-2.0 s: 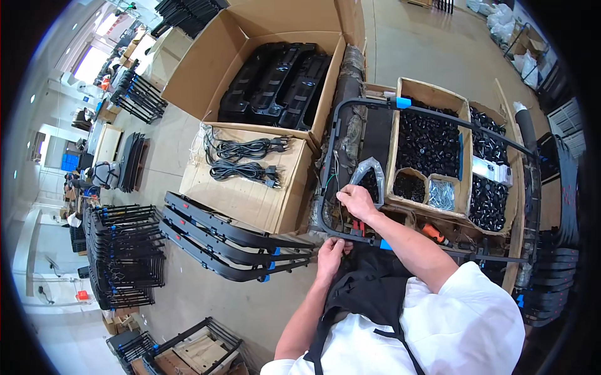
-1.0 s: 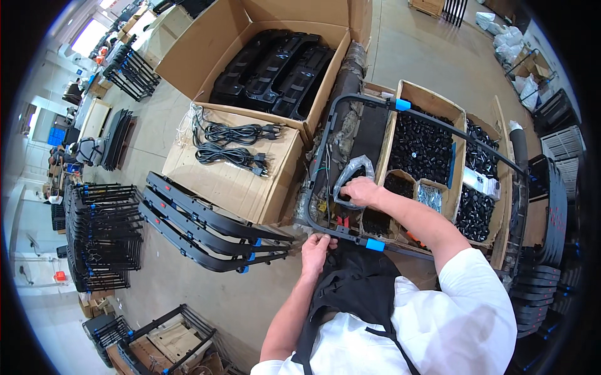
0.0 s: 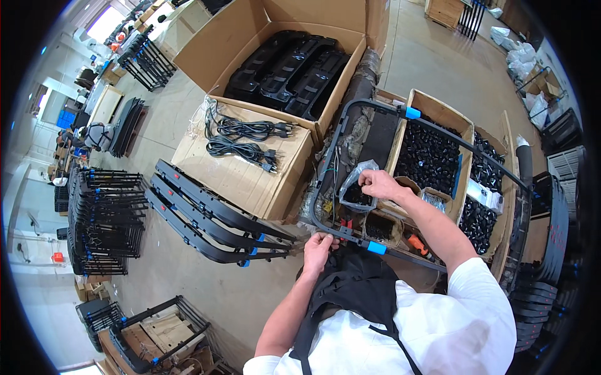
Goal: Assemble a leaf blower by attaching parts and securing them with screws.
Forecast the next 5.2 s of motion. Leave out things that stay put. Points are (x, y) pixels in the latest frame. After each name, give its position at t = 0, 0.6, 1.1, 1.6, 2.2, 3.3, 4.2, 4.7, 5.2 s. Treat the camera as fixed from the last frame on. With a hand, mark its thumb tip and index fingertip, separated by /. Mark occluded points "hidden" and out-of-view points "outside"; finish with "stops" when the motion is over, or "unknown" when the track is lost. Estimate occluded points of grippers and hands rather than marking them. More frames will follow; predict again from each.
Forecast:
red-handled pliers: (346, 225) (346, 225) (346, 225) (346, 225) (346, 225) (346, 225) (346, 225) (336, 240) (339, 266)
black power cord with wire ends: (333, 212) (339, 215) (338, 226) (340, 222) (345, 214) (335, 209) (341, 226) (332, 229) (334, 225)
small black cord clip: (362, 185) (356, 258) (333, 241) (333, 238) (325, 236) (325, 236) (328, 243) (323, 247) (330, 245)
left hand: (331, 235)/(333, 237) (331, 234)/(331, 238) (332, 232)/(333, 234) (331, 239)/(331, 244) (327, 243)/(330, 237) (328, 240)/(330, 244) (326, 244)/(329, 248) stops
right hand: (365, 190)/(365, 186) (360, 257)/(357, 255) (337, 235)/(334, 234) (339, 243)/(338, 238) (332, 243)/(330, 237) (330, 241)/(326, 236) (345, 260)/(354, 246) (340, 247)/(348, 247) (337, 279)/(345, 267)

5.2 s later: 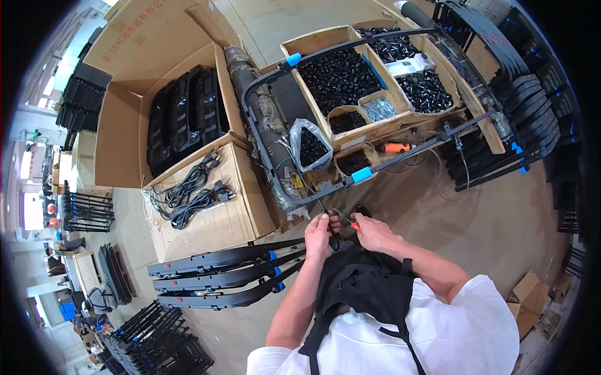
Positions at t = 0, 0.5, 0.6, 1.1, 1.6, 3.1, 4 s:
red-handled pliers: (349, 221) (341, 223) (341, 223) (342, 223) (339, 226) (335, 217) (325, 183)
black power cord with wire ends: (316, 195) (308, 196) (308, 197) (310, 193) (305, 190) (305, 168) (301, 160)
left hand: (325, 215)/(332, 214) (322, 215)/(328, 214) (322, 215)/(327, 213) (325, 210)/(331, 208) (320, 202)/(329, 203) (311, 171)/(304, 176) (302, 169)/(294, 165)
right hand: (359, 232)/(356, 218) (358, 234)/(346, 209) (359, 234)/(346, 208) (361, 237)/(348, 205) (350, 241)/(341, 207) (337, 237)/(330, 208) (326, 204)/(328, 206)

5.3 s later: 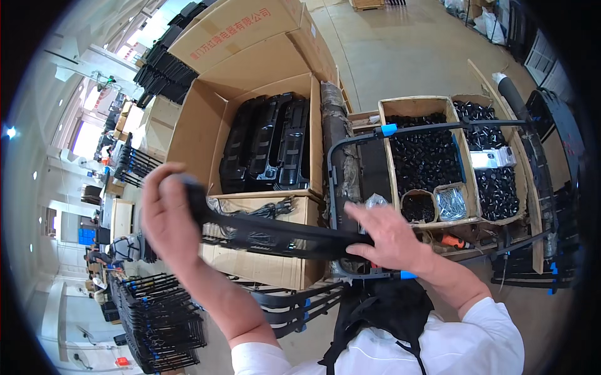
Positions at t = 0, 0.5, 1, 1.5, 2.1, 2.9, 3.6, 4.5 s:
black vented plastic cover: (272, 235) (350, 212) (354, 208) (348, 209) stops
orange pneumatic screwdriver: (454, 242) (454, 242) (454, 242) (454, 242) (453, 240) (466, 276) (486, 292) (492, 270)
handful of small black screws: hidden hidden hidden hidden hidden (413, 254) (408, 244) (410, 242)
left hand: (176, 174)/(181, 166) (323, 240)/(318, 228) (344, 248)/(334, 236) (369, 280)/(368, 274) (412, 254)/(408, 237) (415, 250)/(414, 248) (409, 233)/(412, 235) (407, 233)/(413, 232)
right hand: (357, 250)/(358, 212) (365, 225)/(370, 221) (363, 220)/(367, 215) (439, 261)/(435, 262) (446, 236)/(442, 240) (466, 272)/(465, 270) (471, 298)/(483, 279) (470, 269)/(476, 246)

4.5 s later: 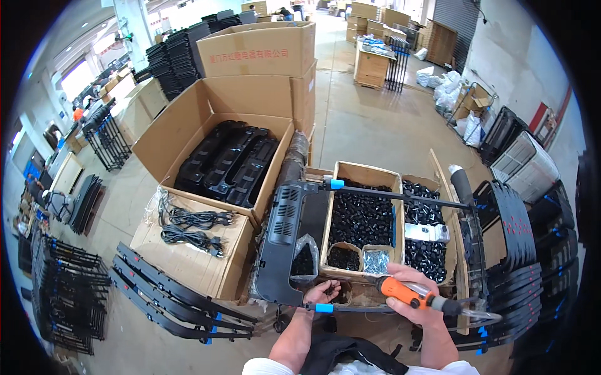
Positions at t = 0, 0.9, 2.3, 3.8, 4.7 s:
orange pneumatic screwdriver: (408, 293) (369, 281) (286, 223) (283, 223) (339, 310)
handful of small black screws: (331, 290) (301, 327) (281, 258) (283, 262) (308, 321)
left hand: (329, 281)/(335, 281) (303, 318)/(307, 317) (274, 244)/(284, 244) (279, 249)/(286, 251) (300, 306)/(311, 306)
right hand: (387, 299)/(393, 277) (347, 290)/(350, 268) (277, 233)/(279, 213) (272, 233)/(273, 214) (331, 319)/(328, 297)

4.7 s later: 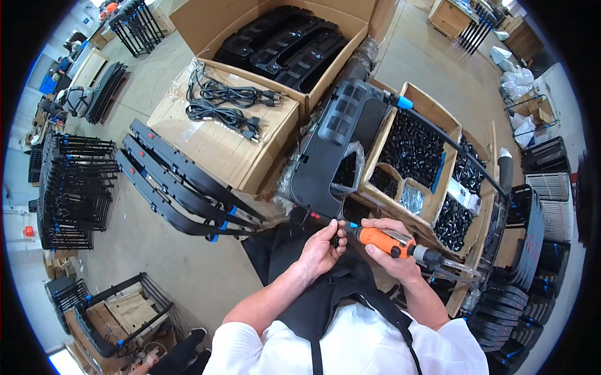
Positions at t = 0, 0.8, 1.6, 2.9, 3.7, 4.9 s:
orange pneumatic screwdriver: (387, 243) (378, 237) (356, 234) (353, 242) (333, 221) (344, 205)
handful of small black screws: (335, 240) hidden hidden (314, 235) hidden (305, 213)
left hand: (332, 220)/(343, 224) (336, 198)/(338, 196) (333, 200)/(335, 198) (311, 214)/(320, 220) (317, 221)/(321, 230) (302, 193)/(311, 197)
right hand: (369, 248)/(376, 223) (359, 240)/(370, 217) (340, 236)/(344, 217) (332, 247)/(337, 223) (316, 224)/(317, 206) (325, 213)/(327, 187)

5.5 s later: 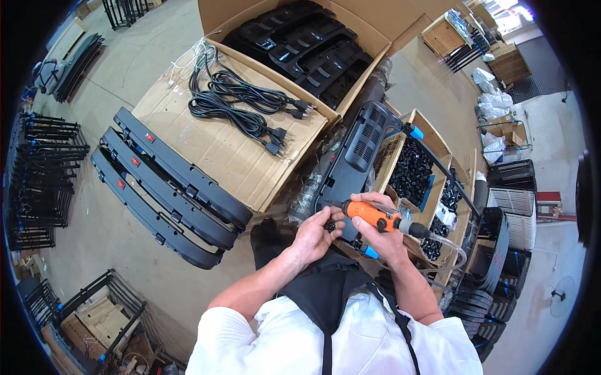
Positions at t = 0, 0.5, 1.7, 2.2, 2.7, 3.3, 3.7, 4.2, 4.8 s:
orange pneumatic screwdriver: (376, 217) (355, 209) (443, 195) (451, 135) (431, 119) (437, 121) (442, 118) (425, 102) (416, 101)
handful of small black screws: (332, 225) (322, 233) (386, 187) (401, 173) (392, 169) (390, 148) (392, 136) (394, 146) (390, 146)
left hand: (326, 208)/(338, 209) (322, 217)/(334, 222) (385, 169)/(391, 173) (396, 158)/(404, 162) (394, 157)/(397, 159) (386, 133)/(393, 135) (386, 121)/(392, 123) (391, 131)/(398, 134) (388, 133)/(392, 135)
right hand: (356, 222)/(362, 197) (338, 212)/(341, 195) (428, 194)/(438, 176) (440, 134)/(444, 123) (420, 120)/(421, 111) (425, 121)/(427, 108) (431, 118)/(432, 105) (415, 104)/(416, 92) (403, 105)/(404, 96)

